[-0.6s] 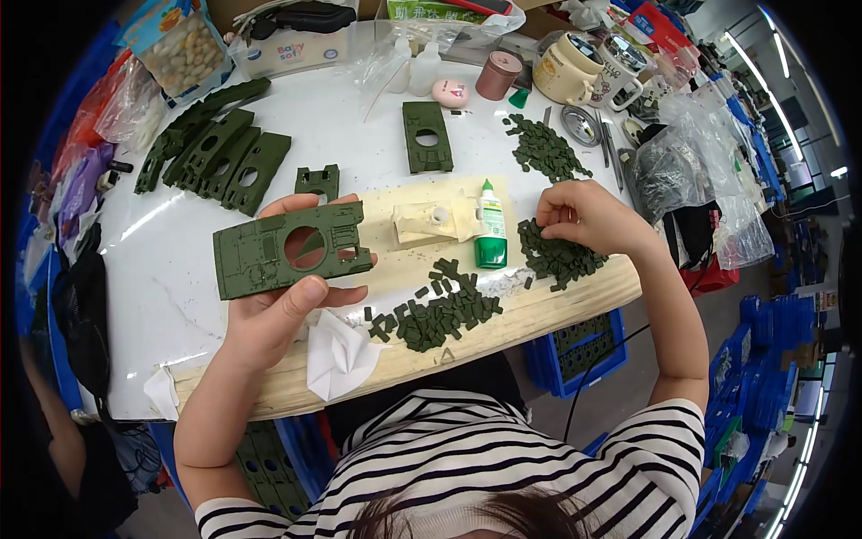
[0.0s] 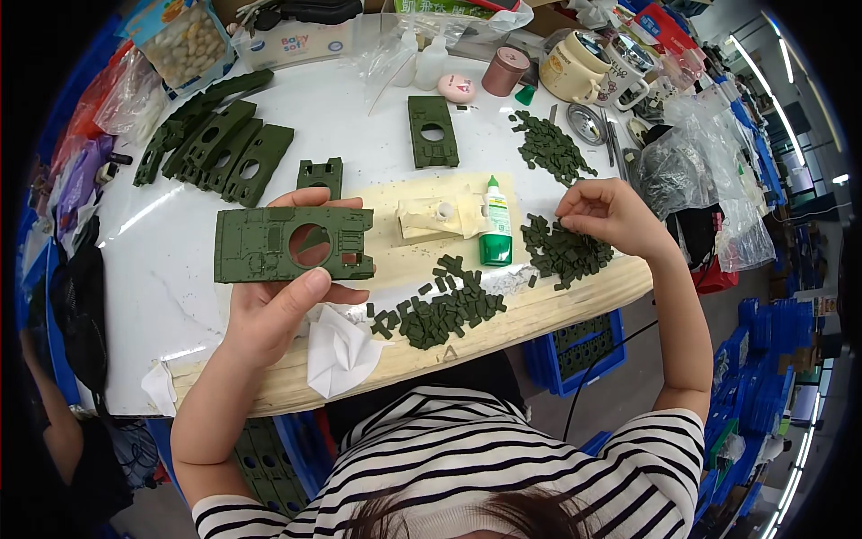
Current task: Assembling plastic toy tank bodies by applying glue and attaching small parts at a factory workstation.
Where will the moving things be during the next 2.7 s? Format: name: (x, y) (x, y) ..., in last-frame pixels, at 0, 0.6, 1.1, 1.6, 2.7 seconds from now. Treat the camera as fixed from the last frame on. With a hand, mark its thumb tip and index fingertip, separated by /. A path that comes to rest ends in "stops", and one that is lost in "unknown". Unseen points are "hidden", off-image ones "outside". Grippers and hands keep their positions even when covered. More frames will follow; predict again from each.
green toy tank hull: (294, 245) (278, 228) (286, 232) (297, 236) (300, 239)
small green plastic part: (558, 220) (426, 192) (375, 222) (363, 256) (364, 260)
left hand: (326, 273)/(322, 190) (329, 258)/(302, 180) (340, 266)/(317, 182) (349, 279)/(333, 188) (355, 284)/(338, 192)
right hand: (568, 223)/(563, 218) (441, 201)/(433, 186) (388, 223)/(392, 216) (380, 256)/(386, 247) (383, 257)/(396, 246)

